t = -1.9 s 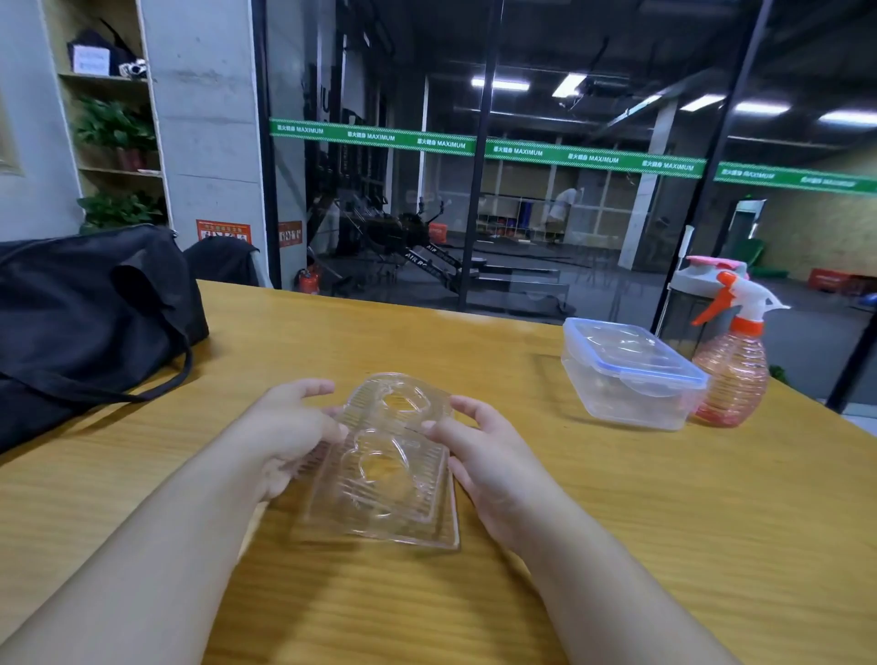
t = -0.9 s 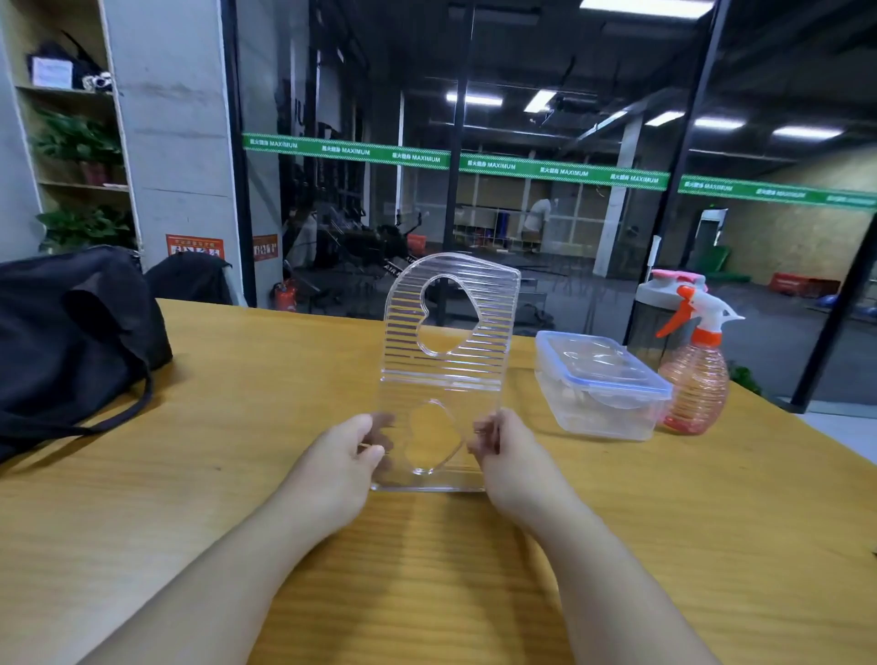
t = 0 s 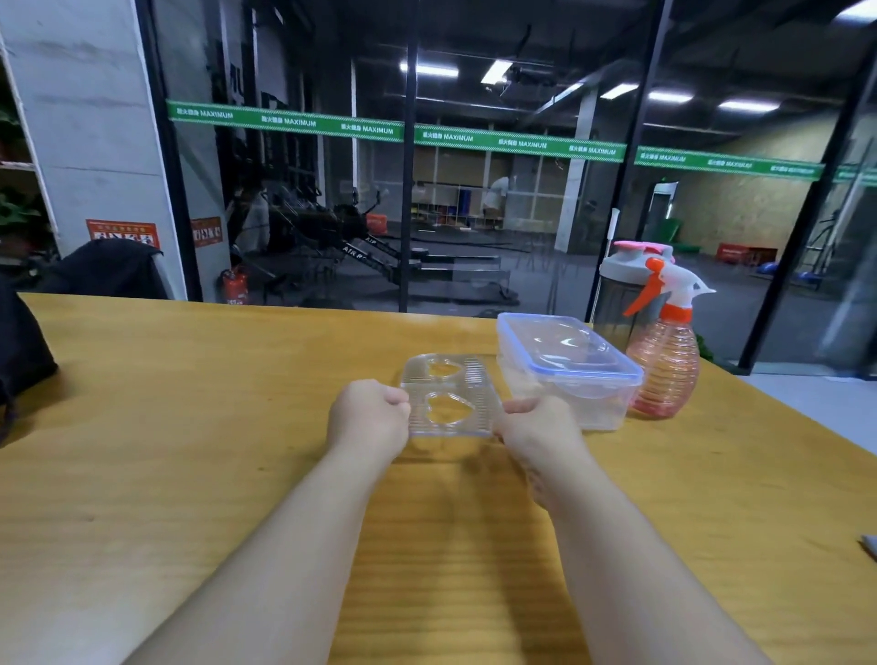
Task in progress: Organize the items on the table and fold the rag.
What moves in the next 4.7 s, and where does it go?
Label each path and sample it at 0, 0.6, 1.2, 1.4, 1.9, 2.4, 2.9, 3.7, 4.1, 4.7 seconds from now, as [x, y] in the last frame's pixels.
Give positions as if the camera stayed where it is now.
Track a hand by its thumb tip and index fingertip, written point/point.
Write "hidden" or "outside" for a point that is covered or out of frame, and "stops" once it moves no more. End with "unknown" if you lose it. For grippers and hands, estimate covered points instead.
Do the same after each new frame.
clear plastic bookend with heart cutouts: [448, 392] [457, 396] [460, 396] [467, 393] [469, 391] [467, 392] [458, 394] stops
black duffel bag: [16, 354] [16, 354] [16, 354] [16, 354] [16, 354] [16, 354] [16, 354] outside outside outside
left hand: [395, 408]/[419, 406] [450, 436]/[452, 434] [446, 439]/[454, 450] [458, 431]/[457, 434] [465, 429]/[461, 439] [446, 419]/[445, 392] [155, 436]/[131, 379] outside outside outside
right hand: [493, 423]/[488, 425] [506, 433]/[504, 409] [495, 433]/[500, 436] [500, 432]/[501, 427] [491, 428]/[498, 434] [494, 429]/[493, 426] [361, 387]/[356, 359] [297, 446]/[301, 414] [282, 457]/[284, 426] [267, 460]/[268, 429]

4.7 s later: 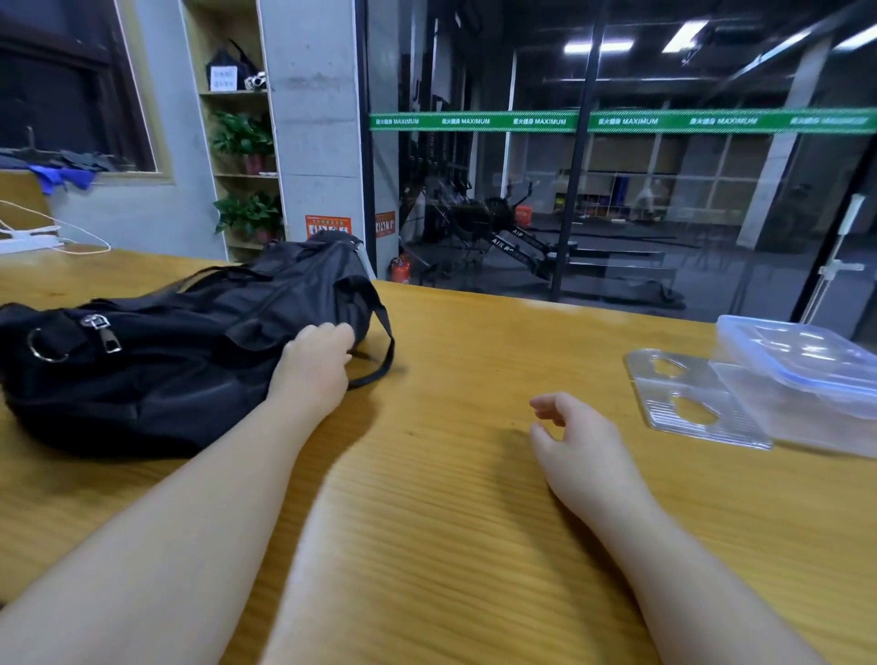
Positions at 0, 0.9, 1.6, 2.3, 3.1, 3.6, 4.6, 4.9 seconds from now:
black duffel bag: [199, 350] [343, 352] [328, 364] [373, 346] [444, 335] [455, 335] [497, 316] [484, 308]
left hand: [344, 341]/[343, 350] [462, 403]/[466, 377] [406, 425]/[448, 375] [373, 419]/[419, 367] [432, 343]/[430, 310] [397, 281]/[386, 293] [461, 250]/[448, 234] [515, 324]/[517, 290]
right hand: [536, 415]/[529, 391] [547, 310]/[549, 286] [467, 356]/[464, 342] [503, 349]/[509, 343] [576, 287]/[574, 288] [576, 267]/[581, 287] [612, 271]/[627, 291] [600, 287]/[621, 304]

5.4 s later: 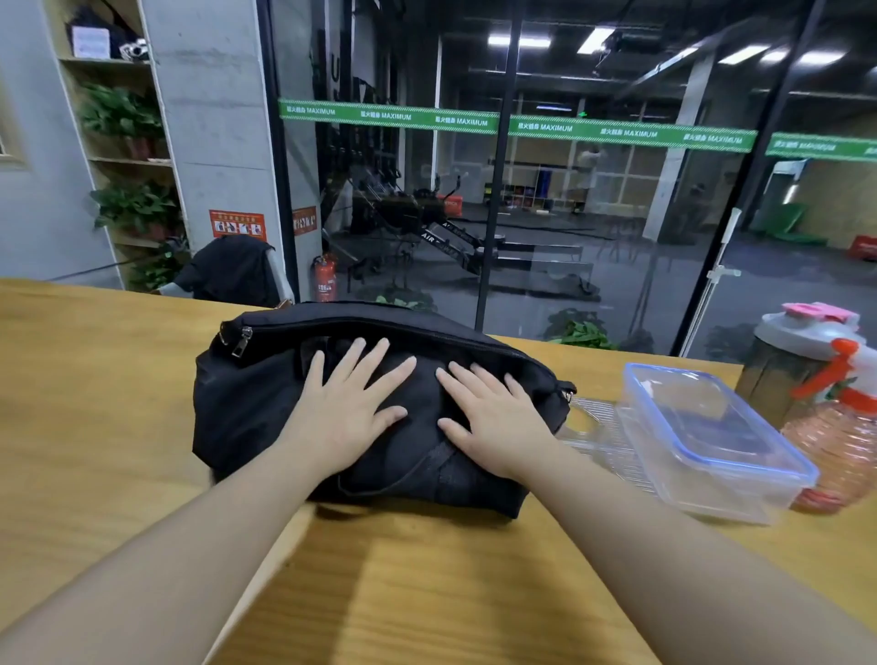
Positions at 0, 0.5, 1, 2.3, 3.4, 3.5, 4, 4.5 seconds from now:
black duffel bag: [377, 407] [379, 409] [371, 428] [421, 505] stops
left hand: [403, 410]/[405, 365] [408, 423]/[413, 393] [386, 474]/[398, 429] outside/[875, 614] outside outside outside outside
right hand: [439, 415]/[437, 365] [435, 419]/[439, 375] [460, 491]/[440, 440] outside outside outside outside outside

